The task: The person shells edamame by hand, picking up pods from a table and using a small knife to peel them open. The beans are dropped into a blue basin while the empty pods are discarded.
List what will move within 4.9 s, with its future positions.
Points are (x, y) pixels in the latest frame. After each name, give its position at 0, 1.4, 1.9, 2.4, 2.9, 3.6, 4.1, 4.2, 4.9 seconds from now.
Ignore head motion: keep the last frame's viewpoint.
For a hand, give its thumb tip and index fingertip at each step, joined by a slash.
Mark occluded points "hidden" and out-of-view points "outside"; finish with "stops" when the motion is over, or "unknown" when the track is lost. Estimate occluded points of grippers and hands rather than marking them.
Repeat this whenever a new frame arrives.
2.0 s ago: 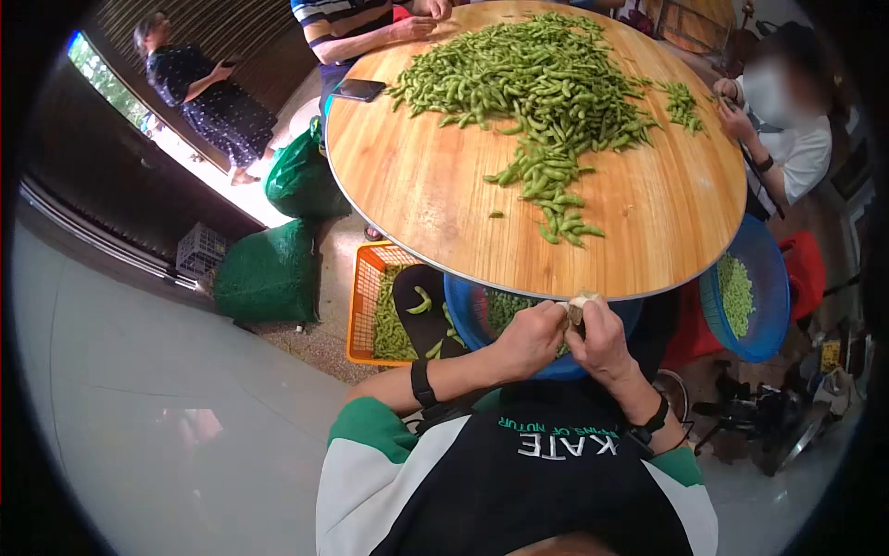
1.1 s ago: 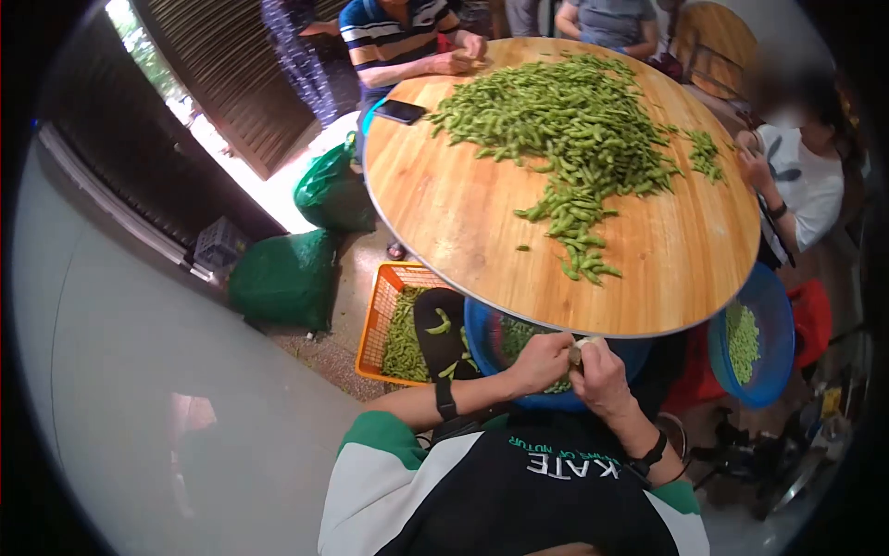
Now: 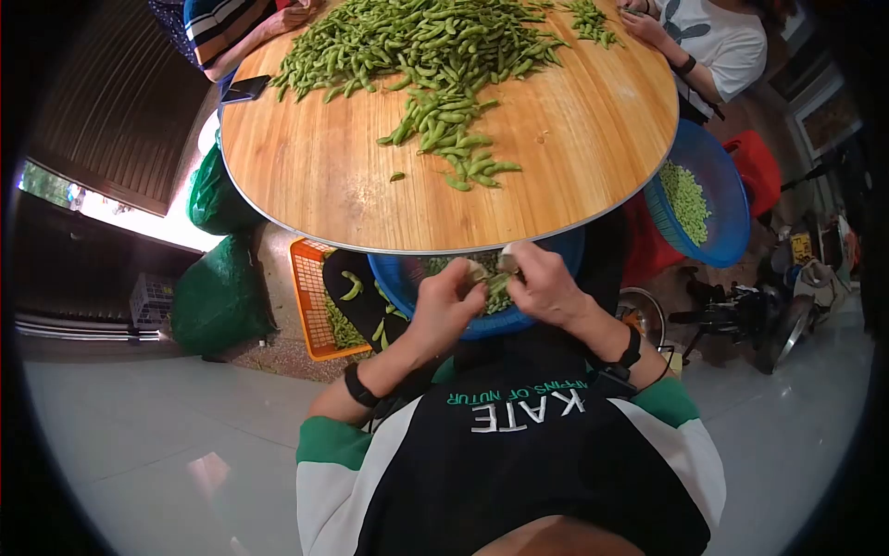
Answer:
small knife with cream handle: (514, 271) (535, 291) (532, 287) (532, 255) (553, 281) (549, 281) (536, 288) (537, 291) (536, 298)
left hand: (483, 286)/(477, 283) (488, 232)/(487, 230) (477, 233)/(480, 230) (495, 239)/(496, 241) (305, 279)/(304, 264) (440, 172)/(429, 165) (468, 217)/(478, 219) (470, 221)/(481, 224) (479, 229)/(487, 230)
right hand: (514, 277)/(513, 259) (510, 249)/(489, 225) (509, 254)/(489, 226) (508, 250)/(505, 238) (522, 271)/(512, 248) (527, 253)/(512, 227) (515, 232)/(491, 212) (515, 237)/(490, 219) (515, 248)/(491, 238)

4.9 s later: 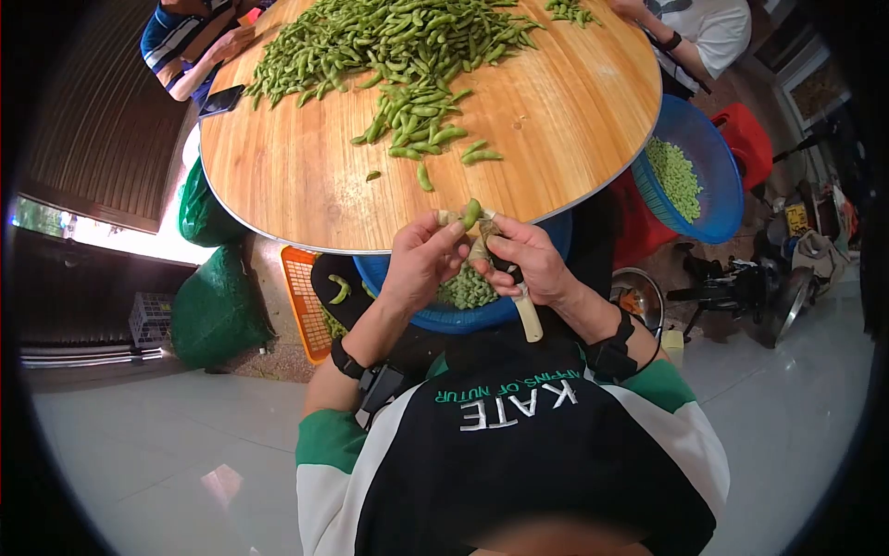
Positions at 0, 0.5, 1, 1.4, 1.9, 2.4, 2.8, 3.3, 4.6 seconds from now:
small knife with cream handle: (520, 291) (518, 290) (527, 294) (522, 300) (517, 297) (501, 251) (492, 266) (493, 268) (522, 288)
green edamame pod: (471, 214) (472, 218) (480, 233) (479, 230) (479, 219) (483, 252) (477, 273) (461, 276) hidden
left hand: (456, 223)/(465, 224) (457, 227)/(466, 219) (454, 230)/(469, 229) (464, 251)/(470, 232) (459, 224)/(470, 238) (479, 262)/(471, 267) (471, 278)/(470, 268) (453, 293)/(452, 281) (457, 214)/(463, 219)
right hand: (493, 240)/(469, 231) (492, 243)/(468, 228) (506, 245)/(478, 238) (499, 240)/(480, 234) (498, 240)/(478, 234) (494, 250)/(492, 230) (492, 273)/(495, 257) (488, 276)/(494, 262) (500, 240)/(472, 216)

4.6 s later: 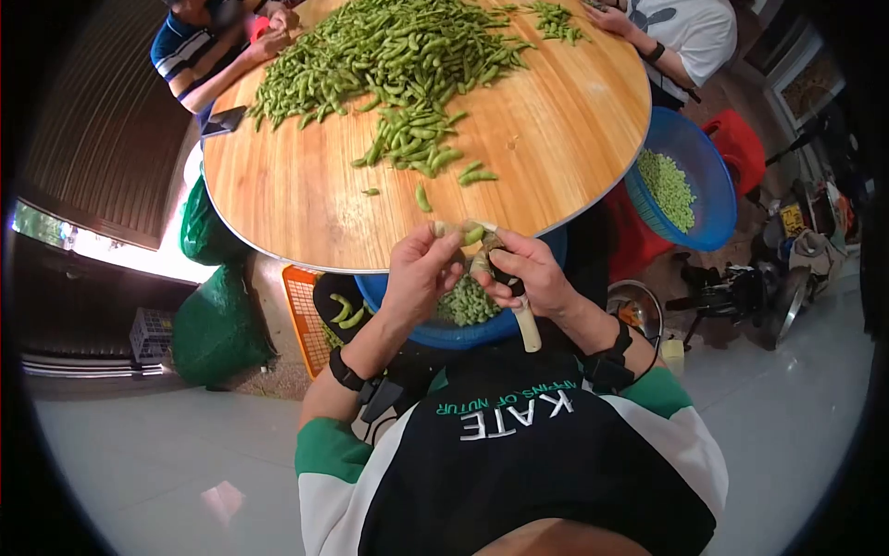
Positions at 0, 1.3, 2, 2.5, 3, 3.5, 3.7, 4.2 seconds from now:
small knife with cream handle: (518, 302) (521, 310) (512, 321) (513, 292) (502, 260) (498, 270) (493, 278) (510, 316)
green edamame pod: (471, 236) (477, 252) (466, 248) (472, 255) (459, 264) (463, 267) (466, 271) (470, 277)
left hand: (454, 233)/(461, 238) (453, 242)/(470, 248) (460, 266)/(456, 255) (462, 261)/(465, 271) (459, 274)/(459, 277) (469, 284)/(468, 273) (474, 293)/(472, 278) (472, 301)/(466, 283)
right hand: (496, 256)/(468, 234) (501, 263)/(472, 251) (486, 261)/(466, 254) (478, 271)/(472, 253) (493, 262)/(491, 248) (473, 278)/(482, 272) (475, 285)/(485, 275) (479, 287)/(478, 280)

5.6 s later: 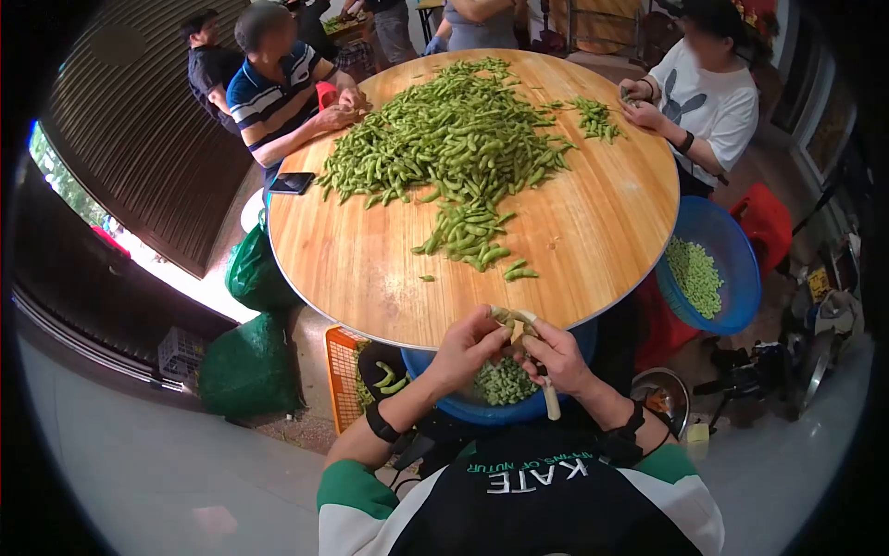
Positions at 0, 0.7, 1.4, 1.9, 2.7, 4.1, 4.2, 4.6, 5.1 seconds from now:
small knife with cream handle: (543, 378) (543, 383) (545, 392) (546, 372) (526, 369) (560, 379) (560, 380) (555, 386) (551, 392)
green edamame pod: (506, 322) (509, 326) (514, 337) (522, 344) (509, 369) hidden hidden hidden hidden
green edamame pod: hidden hidden hidden hidden hidden (530, 315) (529, 315) (523, 328) (515, 333)
left hand: (507, 329)/(507, 327) (502, 328)/(505, 324) (503, 347)/(500, 339) (512, 346)/(507, 359) (505, 380)/(504, 369) (518, 322)/(517, 328) (517, 322)/(515, 327) (508, 326)/(511, 329) (508, 349)/(506, 341)
right hand: (528, 339)/(514, 323) (527, 344)/(507, 327) (527, 343)/(506, 334) (523, 361)/(520, 339) (521, 373)/(523, 362) (545, 338)/(525, 327) (543, 339)/(524, 327) (535, 350)/(520, 343) (531, 345)/(520, 347)

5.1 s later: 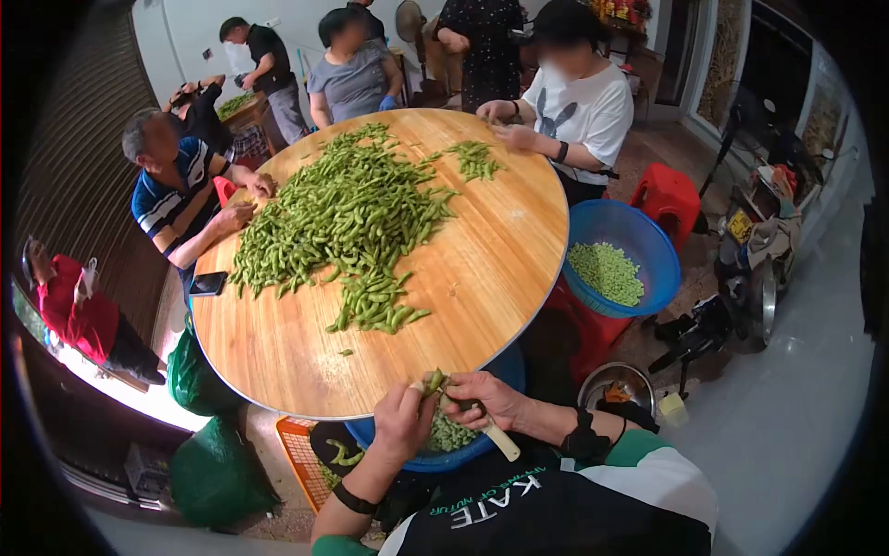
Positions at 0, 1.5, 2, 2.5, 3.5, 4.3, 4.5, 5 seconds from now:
small knife with cream handle: (485, 423) (450, 402) (448, 395) (490, 401) (476, 417) stops
green edamame pod: (433, 381) (439, 413) hidden hidden hidden hidden hidden hidden
green edamame pod: hidden hidden hidden hidden (433, 376) (436, 393) (437, 396) (422, 390)
left hand: (432, 397)/(426, 390) (437, 423)/(431, 416) (377, 372)/(378, 361) (392, 323)/(390, 318) (427, 380)/(432, 377) (437, 406)/(434, 386) (437, 406)/(435, 388) (418, 398)/(418, 392)
right hand: (451, 387)/(442, 392) (451, 409)/(452, 398) (439, 406)/(447, 397) (463, 378)/(449, 364) (451, 393)/(432, 374) (450, 385)/(443, 391) (450, 386)/(442, 393) (445, 396)/(427, 380)

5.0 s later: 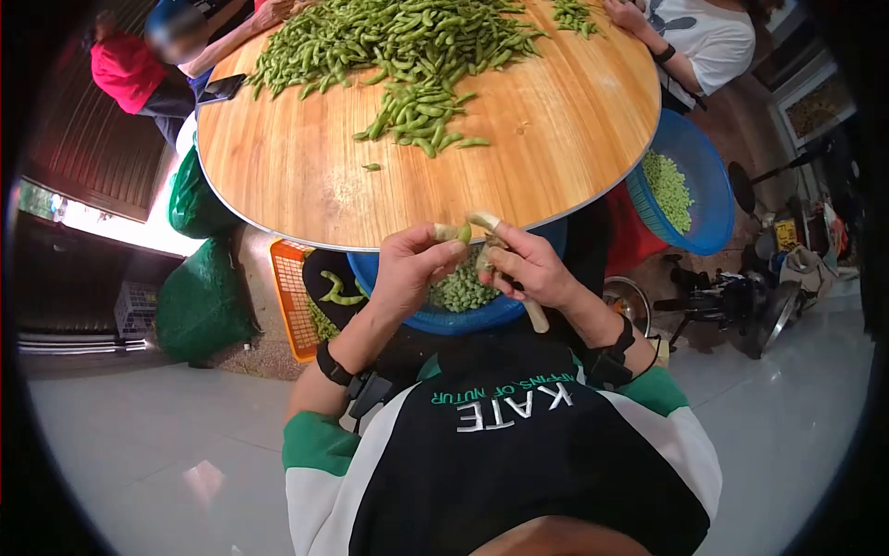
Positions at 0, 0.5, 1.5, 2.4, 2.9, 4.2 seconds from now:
small knife with cream handle: (524, 292) (518, 301) (498, 253) (530, 267) (520, 284) (513, 287)
green edamame pod: (463, 235) (468, 243) (474, 251) hidden hidden hidden
green edamame pod: hidden hidden hidden (423, 147) (470, 213) (477, 219)
left hand: (455, 245)/(457, 237) (460, 252)/(460, 244) (462, 260)/(461, 259) (421, 158)/(423, 153) (459, 223)/(461, 226) (461, 218)/(466, 228)
right hand: (492, 251)/(472, 224) (487, 260)/(463, 233) (483, 264)/(480, 242) (506, 235)/(491, 208) (490, 243)/(465, 213) (486, 240)/(474, 237)

